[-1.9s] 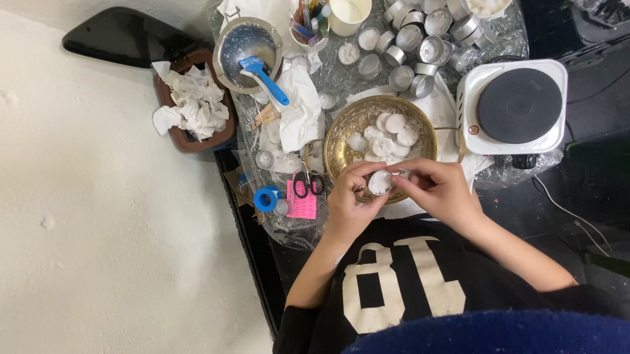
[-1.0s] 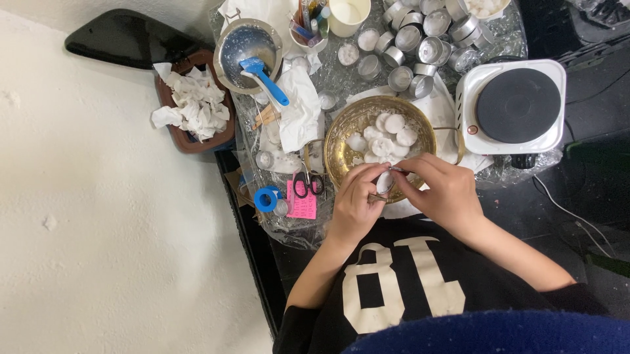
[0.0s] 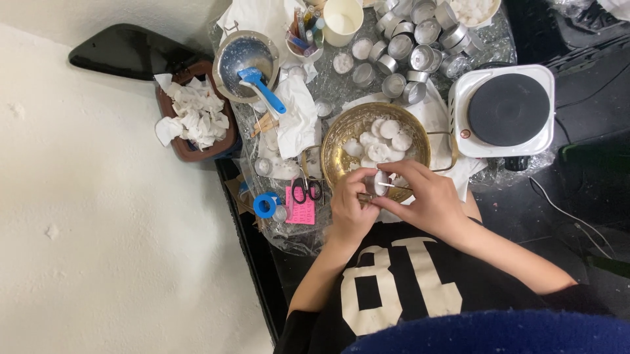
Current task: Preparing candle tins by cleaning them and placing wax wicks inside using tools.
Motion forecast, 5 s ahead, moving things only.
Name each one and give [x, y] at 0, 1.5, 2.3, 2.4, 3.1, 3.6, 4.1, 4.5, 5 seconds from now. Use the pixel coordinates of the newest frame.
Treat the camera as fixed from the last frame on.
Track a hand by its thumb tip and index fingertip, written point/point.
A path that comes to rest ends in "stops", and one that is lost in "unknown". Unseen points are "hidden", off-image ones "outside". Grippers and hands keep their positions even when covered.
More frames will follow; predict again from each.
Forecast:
wax-filled metal tealight tin: [381, 183] [528, 115] stops
silver metal tealight tin: [343, 63] [343, 63] [368, 125] [372, 143] [372, 175] [374, 180] [374, 183] [375, 183] [379, 190]
metal tweezers: [364, 198] [338, 130] [335, 122] [338, 135] [343, 165] [344, 170] [345, 172] stops
short candle wick: [388, 185] [394, 174] [409, 157] [411, 152] [387, 170] [392, 174] [392, 178] hidden hidden
left hand: [377, 189]/[363, 188] [349, 126]/[342, 114] [364, 139]/[342, 136] [367, 157]/[351, 150] [352, 171]/[370, 162] [355, 176]/[365, 177] [357, 181]/[368, 180] [364, 182]/[364, 187] [369, 189]/[363, 190]
right hand: [377, 202]/[384, 166] [398, 180]/[395, 172] [412, 165]/[403, 155] [415, 160]/[409, 148] [398, 180]/[397, 171] [403, 182]/[403, 174] [405, 184]/[402, 179] [408, 183]/[402, 180] [405, 187]/[398, 182]

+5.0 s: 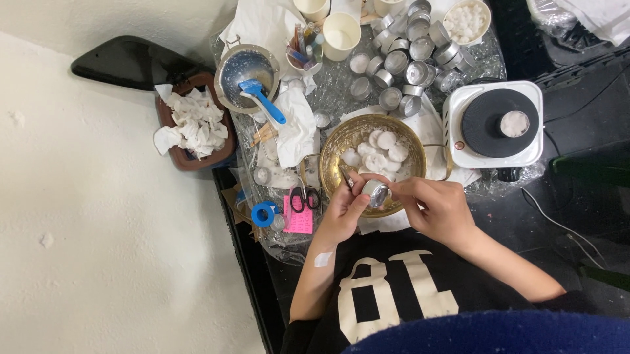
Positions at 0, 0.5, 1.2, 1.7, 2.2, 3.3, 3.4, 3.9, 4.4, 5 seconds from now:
silver metal tealight tin: [375, 194] [374, 195] [377, 195] [377, 196] [360, 188] [365, 179] [366, 179] [369, 180] [373, 182] [375, 183]
metal tweezers: [346, 179] [342, 176] [348, 176] [349, 180] [326, 174] [336, 177] [338, 178] [344, 182] [345, 191] [349, 193]
short candle wick: hidden hidden hidden hidden hidden [401, 178] [399, 176] [384, 187] hidden hidden
left hand: [365, 193]/[359, 195] [363, 194]/[355, 195] [371, 200]/[357, 195] [376, 203]/[357, 198] [353, 194]/[339, 189] [376, 194]/[349, 185] [377, 193]/[350, 185] [378, 192]/[356, 190] [382, 192]/[355, 191] [386, 193]/[358, 195]
right hand: [400, 192]/[394, 187] [399, 192]/[400, 188] [407, 189]/[400, 190] [400, 195]/[396, 194] [402, 183]/[380, 162] [391, 179]/[399, 174] [390, 181]/[390, 170] [392, 193]/[393, 186] stops

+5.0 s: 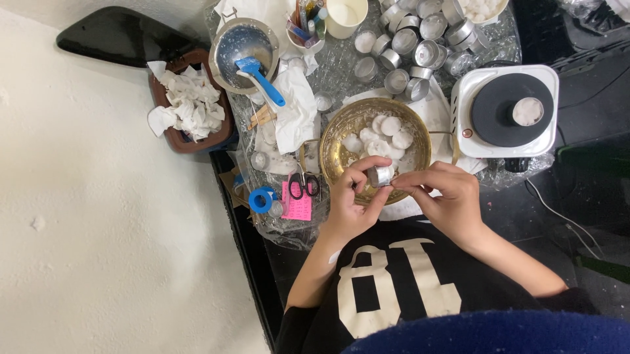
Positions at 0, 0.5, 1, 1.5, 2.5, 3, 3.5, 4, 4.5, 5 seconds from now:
silver metal tealight tin: [381, 176] [378, 180] [378, 180] [380, 184] [383, 187] [378, 182] [378, 176] [380, 179] [382, 180] [388, 187]
metal tweezers: [352, 185] [356, 191] [345, 183] [350, 186] [357, 202] [340, 177] [340, 178] [344, 184] [350, 188] [346, 193]
right hand: [401, 185]/[398, 179] [400, 187]/[398, 182] [399, 192]/[397, 188] [401, 192]/[399, 188] [401, 192]/[399, 190] [413, 175]/[394, 159] [404, 185]/[401, 180] [399, 191]/[396, 185] [401, 189]/[398, 184] [409, 188]/[408, 184]

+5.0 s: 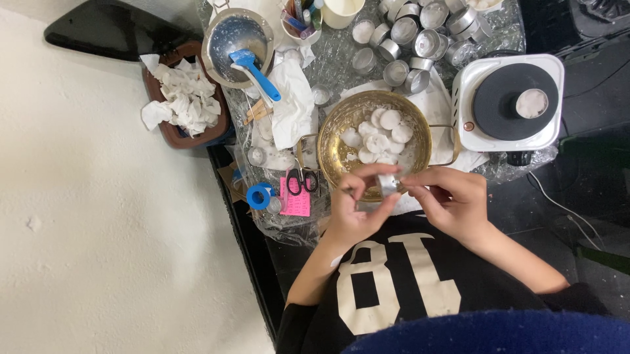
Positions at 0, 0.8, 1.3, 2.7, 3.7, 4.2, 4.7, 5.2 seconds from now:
silver metal tealight tin: [388, 184] [372, 172] [371, 176] [380, 183] [371, 185] [377, 186] [380, 185] [389, 177]
metal tweezers: [345, 191] [336, 167] [336, 162] [327, 181] [318, 178] [322, 180] [325, 186] [335, 185]
left hand: [395, 194]/[362, 192] [364, 179]/[352, 176] [353, 182]/[353, 177] [382, 200]/[354, 188] [379, 201]/[347, 187] [381, 202]/[351, 188] [386, 203]/[351, 190] [361, 174]/[338, 181]
right hand: [410, 184]/[408, 181] [419, 178]/[398, 166] [406, 191]/[405, 185] [403, 198]/[399, 192] [422, 178]/[395, 156] [418, 178]/[418, 167] [413, 183]/[415, 161] [392, 196]/[394, 161]

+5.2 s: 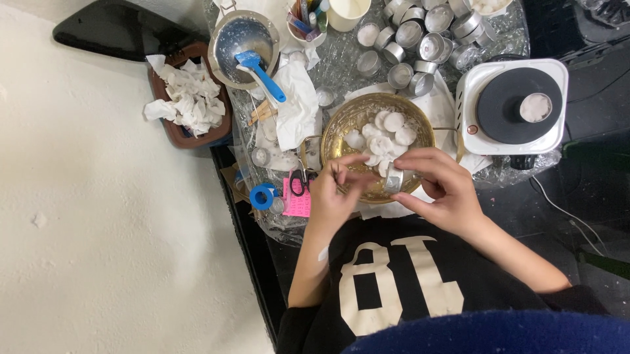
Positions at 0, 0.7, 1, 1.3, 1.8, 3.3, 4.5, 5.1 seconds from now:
silver metal tealight tin: [394, 178] [380, 173] [377, 173] [374, 174] [379, 177] [376, 172] [389, 184] [384, 183]
metal tweezers: [339, 185] [335, 176] [334, 175] [332, 171] [339, 175] [333, 178] [345, 199] [343, 206]
short candle wick: [419, 171] [418, 164] [416, 177] [413, 175] [402, 167] hidden hidden hidden
left hand: [365, 175]/[343, 181] [385, 190]/[351, 180] [380, 188]/[351, 182] [371, 187]/[349, 183] [384, 189]/[354, 182] [381, 186]/[350, 183] [394, 195]/[360, 196] [387, 193]/[358, 193]
right hand: [396, 197]/[398, 162] [422, 159]/[429, 161] [407, 165]/[426, 175] [401, 171]/[424, 181] [398, 175]/[397, 165] [406, 189]/[405, 185] [413, 189]/[411, 188] [413, 191]/[408, 188]

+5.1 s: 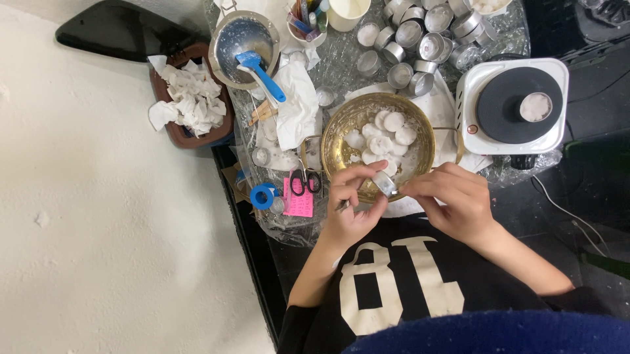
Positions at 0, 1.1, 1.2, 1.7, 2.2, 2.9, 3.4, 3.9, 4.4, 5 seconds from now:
silver metal tealight tin: [384, 183] [398, 177] [397, 176] [392, 177] [399, 184] [392, 165] [396, 163] [386, 169] [392, 172] [396, 177]
metal tweezers: [343, 206] [344, 197] [343, 196] [341, 172] [316, 176] [287, 116] [300, 142] [349, 164] [339, 162] [348, 151]
white paper towel: [298, 104] [298, 104] [298, 104] [298, 104] [298, 104] [295, 95] [348, 131] [405, 140] [385, 142] [407, 149]
left hand: [387, 192]/[358, 193] [391, 193]/[355, 194] [386, 189]/[355, 195] [388, 194]/[359, 184] [369, 169]/[350, 183] [303, 124]/[284, 117] [344, 161]/[331, 163] [364, 171]/[370, 158] [367, 168]/[352, 180] [371, 169]/[362, 170]
right hand: [412, 190]/[408, 187] [412, 175]/[401, 184] [411, 176]/[397, 192] [406, 177]/[398, 192] [412, 190]/[406, 170] [406, 172]/[403, 157] [409, 168]/[400, 148] [394, 183]/[390, 157] [383, 183]/[387, 155] [390, 190]/[389, 162]

